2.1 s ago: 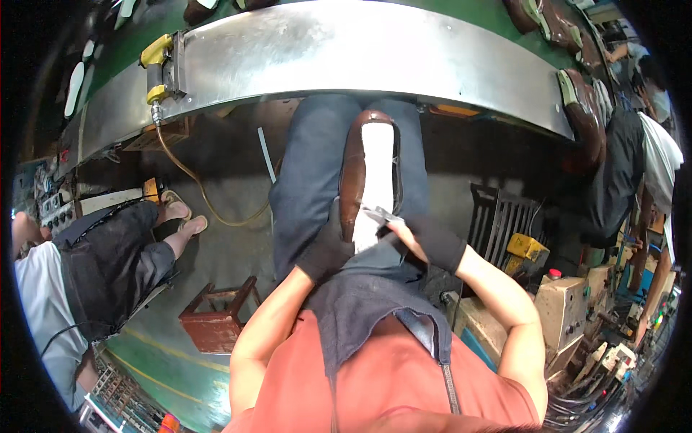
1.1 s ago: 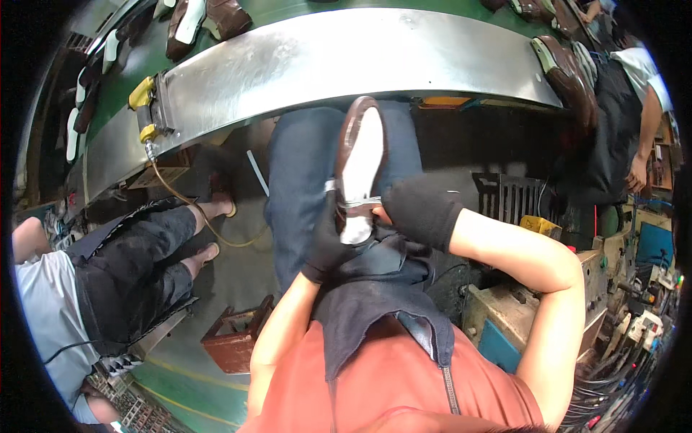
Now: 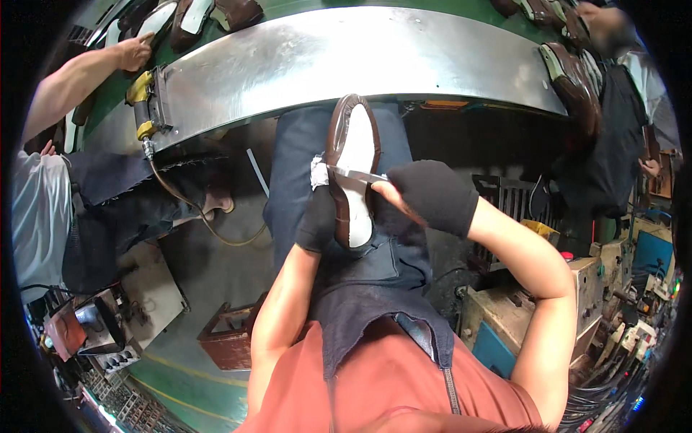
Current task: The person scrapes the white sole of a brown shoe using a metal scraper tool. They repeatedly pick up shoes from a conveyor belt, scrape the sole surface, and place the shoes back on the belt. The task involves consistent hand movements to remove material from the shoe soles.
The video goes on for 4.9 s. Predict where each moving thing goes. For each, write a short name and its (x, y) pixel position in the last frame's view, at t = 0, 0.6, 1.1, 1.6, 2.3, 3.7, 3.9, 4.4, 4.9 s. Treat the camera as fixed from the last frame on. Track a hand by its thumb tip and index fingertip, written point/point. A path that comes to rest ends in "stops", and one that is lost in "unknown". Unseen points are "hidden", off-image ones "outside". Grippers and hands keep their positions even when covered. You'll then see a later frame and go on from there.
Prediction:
metal scraper tool: (362, 178) (340, 222) (343, 199) (383, 185) (392, 193) (376, 175) (375, 162) (389, 176) (391, 194)
brown shoe with white sole: (353, 171) (345, 168) (350, 169) (357, 171) (332, 130) outside stops
brown shoe with white sole: hidden hidden outside outside outside outside outside (286, 161) (343, 171)
left hand: (321, 164)/(342, 159) (338, 188)/(331, 162) (349, 181)/(346, 165) (350, 165)/(348, 153) (330, 137)/(339, 127) outside outside (237, 155)/(224, 125) (356, 146)/(361, 124)
right hand: (379, 189)/(398, 191) (365, 230)/(376, 215) (378, 216)/(381, 207) (399, 210)/(403, 218) (401, 200)/(387, 219) (381, 169)/(365, 199) (381, 159)/(368, 181) (392, 166)/(377, 196) (399, 216)/(380, 237)

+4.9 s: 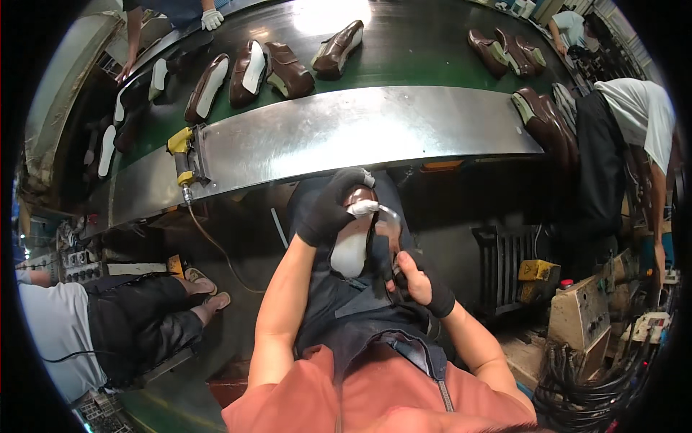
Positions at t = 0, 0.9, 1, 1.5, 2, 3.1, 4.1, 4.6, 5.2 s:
metal scraper tool: (394, 240) (372, 333) (376, 334) (379, 335) hidden (374, 220) (346, 220) (390, 268) (374, 263)
brown shoe with white sole: (355, 231) (362, 299) (366, 302) (370, 304) (370, 291) (356, 250) (352, 250) (365, 246) (360, 247)
left hand: (366, 203)/(369, 188) (328, 270)/(357, 249) (338, 270)/(356, 249) (343, 262)/(356, 248) (381, 294)/(360, 254) (347, 237)/(330, 216) (347, 232)/(336, 216) (355, 273)/(357, 259) (346, 274)/(352, 262)
right hand: (400, 255)/(387, 275) (377, 331)/(379, 317) (383, 335)/(385, 318) (383, 327)/(386, 307) (385, 329)/(386, 311) (376, 216)/(380, 237) (366, 235)/(383, 229) (394, 270)/(402, 288) (383, 270)/(390, 278)

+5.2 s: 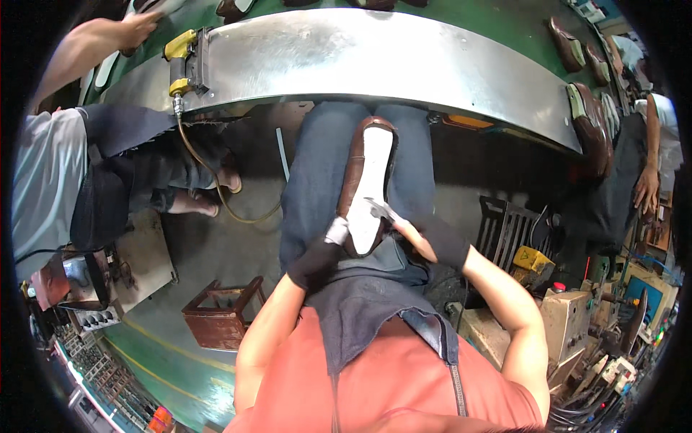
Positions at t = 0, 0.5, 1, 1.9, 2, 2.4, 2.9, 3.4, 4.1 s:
metal scraper tool: (386, 213) (362, 215) (366, 223) (417, 212) (393, 209) (407, 208) (397, 213) (419, 186) (392, 211)
brown shoe with white sole: (367, 186) (371, 183) (371, 184) (398, 179) (400, 177) (389, 165) (379, 172) (393, 170) (390, 175)
left hand: (351, 219)/(359, 205) (360, 233)/(367, 222) (366, 237)/(367, 213) (389, 215)/(371, 177) (389, 220)/(369, 179) (370, 186)/(353, 160) (363, 165)/(371, 151) (382, 171)/(373, 151) (397, 215)/(384, 154)
right hand: (396, 225)/(400, 233) (382, 229)/(391, 229) (379, 239)/(399, 234) (422, 222)/(418, 227) (411, 226)/(422, 229) (419, 212)/(429, 228) (404, 224)/(409, 227) (434, 202)/(449, 193) (403, 232)/(416, 228)

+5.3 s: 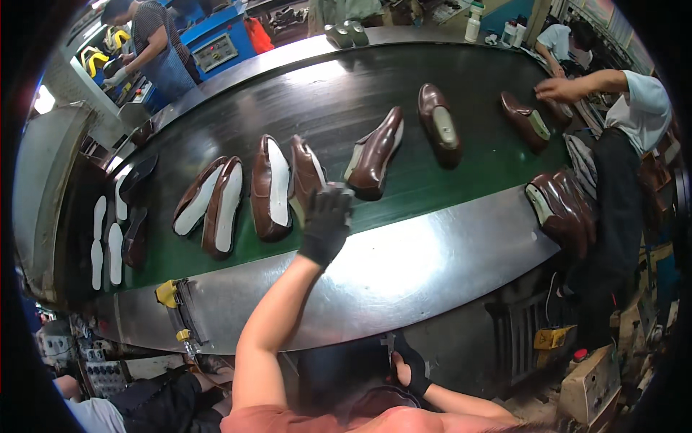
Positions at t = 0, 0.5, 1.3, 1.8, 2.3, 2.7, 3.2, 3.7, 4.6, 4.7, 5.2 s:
metal scraper tool: (390, 352) (386, 363) (379, 423) (358, 413) outside outside (382, 376) (365, 396) (394, 413) (395, 413) (394, 396)
brown shoe with white sole: (307, 175) (308, 196) (357, 397) (346, 401) outside outside (364, 379) (361, 385) (369, 374) (372, 371) (371, 379)
left hand: (349, 214)/(348, 193) (300, 225)/(302, 215) (350, 399)/(356, 384) (313, 406)/(338, 389) outside outside/(342, 412) (349, 393)/(342, 377) (351, 408)/(351, 390) (361, 408)/(365, 400) (372, 407)/(363, 398) (375, 427)/(353, 399)
right hand: (394, 353)/(391, 347) (390, 360)/(383, 367) (388, 429)/(377, 431) (360, 424)/(359, 430) outside outside (388, 385)/(393, 392) (380, 404)/(398, 395) (402, 418)/(410, 422) (402, 422)/(414, 425) (403, 410)/(407, 407)

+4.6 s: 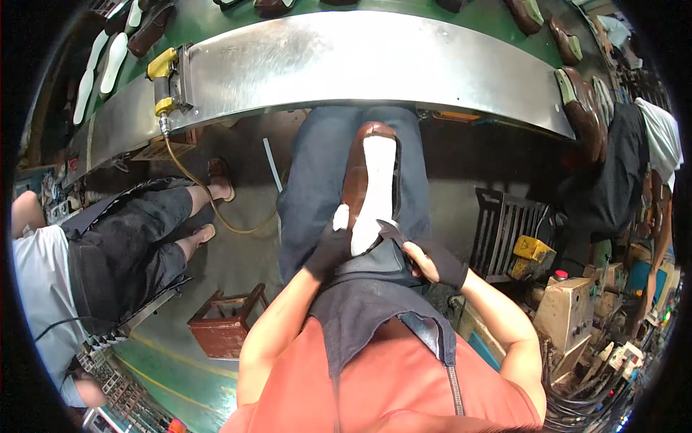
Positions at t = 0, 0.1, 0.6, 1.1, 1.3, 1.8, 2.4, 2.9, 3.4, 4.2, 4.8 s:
metal scraper tool: (396, 236) (399, 233) (404, 207) (425, 211) (406, 205) (398, 211) (397, 221) (370, 199) (365, 200) (377, 180) (381, 173)
brown shoe with white sole: (371, 186) (375, 183) (376, 187) (389, 169) (387, 176) (386, 166) (363, 171) (363, 174) (365, 175) outside outside
left hand: (358, 220)/(363, 215) (371, 222)/(362, 210) (374, 247)/(353, 203) (382, 203)/(359, 168) (374, 224)/(354, 186) (369, 199)/(352, 167) (348, 180)/(344, 167) (366, 205)/(358, 166) (367, 193)/(363, 167) outside outside
right hand: (406, 243)/(410, 257) (409, 244)/(416, 260) (414, 226)/(413, 230) (436, 230)/(430, 245) (422, 220)/(423, 218) (414, 221)/(429, 221) (413, 236)/(421, 235) (387, 220)/(400, 214) (390, 221)/(391, 219) (395, 171)/(383, 198) (384, 167)/(369, 187)

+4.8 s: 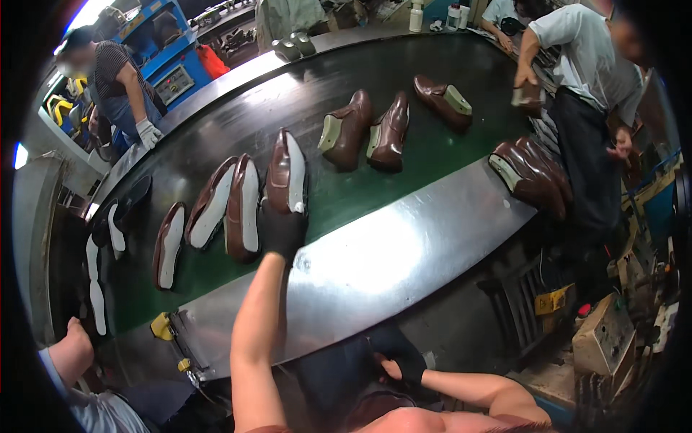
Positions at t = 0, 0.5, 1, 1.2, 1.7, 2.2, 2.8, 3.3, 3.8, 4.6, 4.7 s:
metal scraper tool: (375, 355) (391, 364) outside outside outside (402, 420) (360, 416) (362, 401) (364, 383) (361, 387) (371, 381)
brown shoe with white sole: (285, 179) (297, 395) outside outside outside outside (341, 422) outside (350, 405) (354, 395) (356, 398)
left hand: (300, 209)/(276, 198) (255, 409)/(244, 393) (356, 397)/(346, 377) (343, 385)/(352, 372) (340, 380)/(348, 370) (311, 380)/(340, 361) (305, 424)/(338, 398) outside/(339, 427) (341, 380)/(337, 370) (338, 375)/(340, 361) (347, 373)/(334, 360)
right hand: (375, 352)/(371, 367) (394, 369)/(388, 371) outside unknown

